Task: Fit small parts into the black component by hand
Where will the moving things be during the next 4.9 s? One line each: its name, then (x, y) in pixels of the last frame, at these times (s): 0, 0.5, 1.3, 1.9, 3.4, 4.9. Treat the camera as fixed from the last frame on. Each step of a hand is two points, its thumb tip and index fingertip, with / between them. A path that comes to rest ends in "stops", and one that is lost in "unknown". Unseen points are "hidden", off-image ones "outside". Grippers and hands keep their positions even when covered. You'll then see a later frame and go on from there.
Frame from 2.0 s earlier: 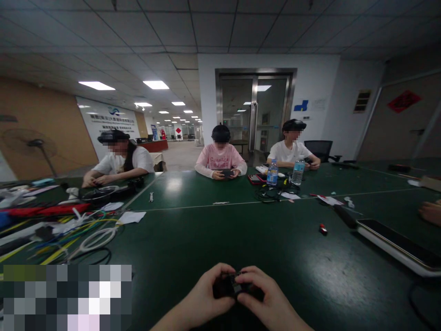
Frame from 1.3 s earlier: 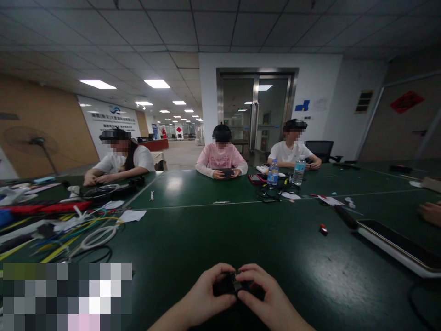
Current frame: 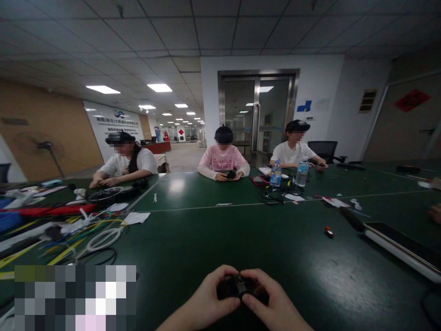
small black and silver part: (242, 288) (242, 288) (242, 288) (242, 288) (241, 287) (271, 256)
right hand: (244, 297)/(238, 277) (245, 298)/(238, 277) (245, 298)/(238, 278) (246, 296)/(238, 284) (244, 295)/(237, 281) (272, 261)/(270, 250)

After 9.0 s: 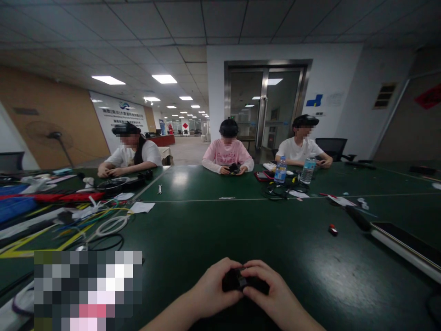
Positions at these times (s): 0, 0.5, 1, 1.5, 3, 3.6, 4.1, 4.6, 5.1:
small black and silver part: (243, 282) (242, 280) (243, 280) (247, 273) (259, 261) (245, 276) (243, 280) stops
right hand: (247, 289)/(239, 278) (246, 288)/(239, 277) (246, 287)/(239, 276) (250, 277)/(245, 269) (260, 265)/(254, 254) (247, 280)/(241, 271) (248, 286)/(239, 276) (249, 286)/(240, 278) (249, 289)/(239, 276)

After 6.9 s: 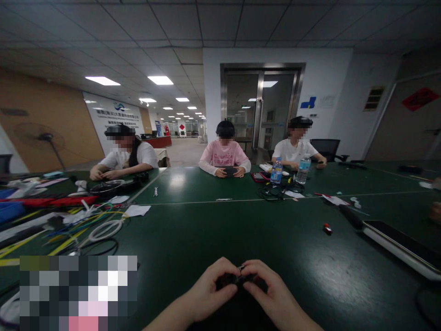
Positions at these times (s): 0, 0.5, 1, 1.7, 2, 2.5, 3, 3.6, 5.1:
left hand: (235, 289)/(241, 278) (232, 291)/(236, 261) (237, 295)/(244, 272) (239, 297)/(244, 273) (239, 297)/(244, 273) (238, 297)/(243, 271) (236, 297)/(242, 271) (237, 296)/(243, 271) (236, 295)/(236, 269)

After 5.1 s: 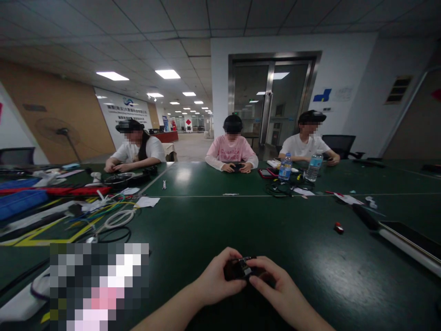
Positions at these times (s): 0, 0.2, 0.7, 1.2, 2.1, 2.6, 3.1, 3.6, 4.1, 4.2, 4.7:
small black and silver part: (247, 271) (247, 272) (248, 274) (249, 271) (249, 271) (248, 273) (248, 275) (247, 276) (266, 256) (272, 251) (273, 250)
right hand: (250, 278)/(243, 266) (250, 277)/(243, 267) (250, 280)/(243, 270) (252, 279)/(246, 266) (252, 277)/(245, 264) (250, 280)/(243, 268) (250, 281)/(243, 272) (250, 283)/(242, 273) (264, 260)/(261, 251) (270, 256)/(268, 246) (271, 255)/(270, 242)

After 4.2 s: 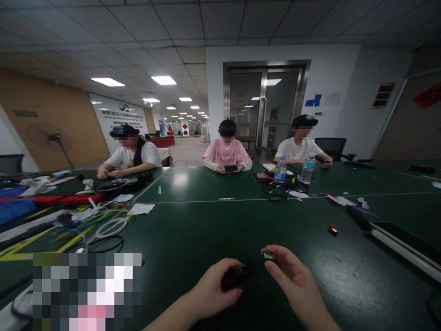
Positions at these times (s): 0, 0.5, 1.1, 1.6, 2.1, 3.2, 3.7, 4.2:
black plastic component: (235, 277) (236, 276) (238, 276) (235, 278) (237, 280) (228, 284) stops
small black and silver part: (267, 257) (268, 255) (258, 268) (247, 279) (245, 282) (237, 283) (235, 285) (237, 287)
left hand: (238, 296)/(244, 269) (241, 296)/(243, 268) (240, 297)/(242, 270) (240, 298)/(243, 271) (239, 298)/(243, 274) (228, 301)/(232, 268) (230, 300)/(231, 277) (230, 302)/(233, 274)
right hand: (265, 262)/(263, 251) (266, 261)/(265, 247) (256, 274)/(254, 262) (249, 284)/(244, 274) (250, 296)/(241, 267) (247, 293)/(239, 275) (244, 294)/(237, 276) (242, 295)/(235, 283)

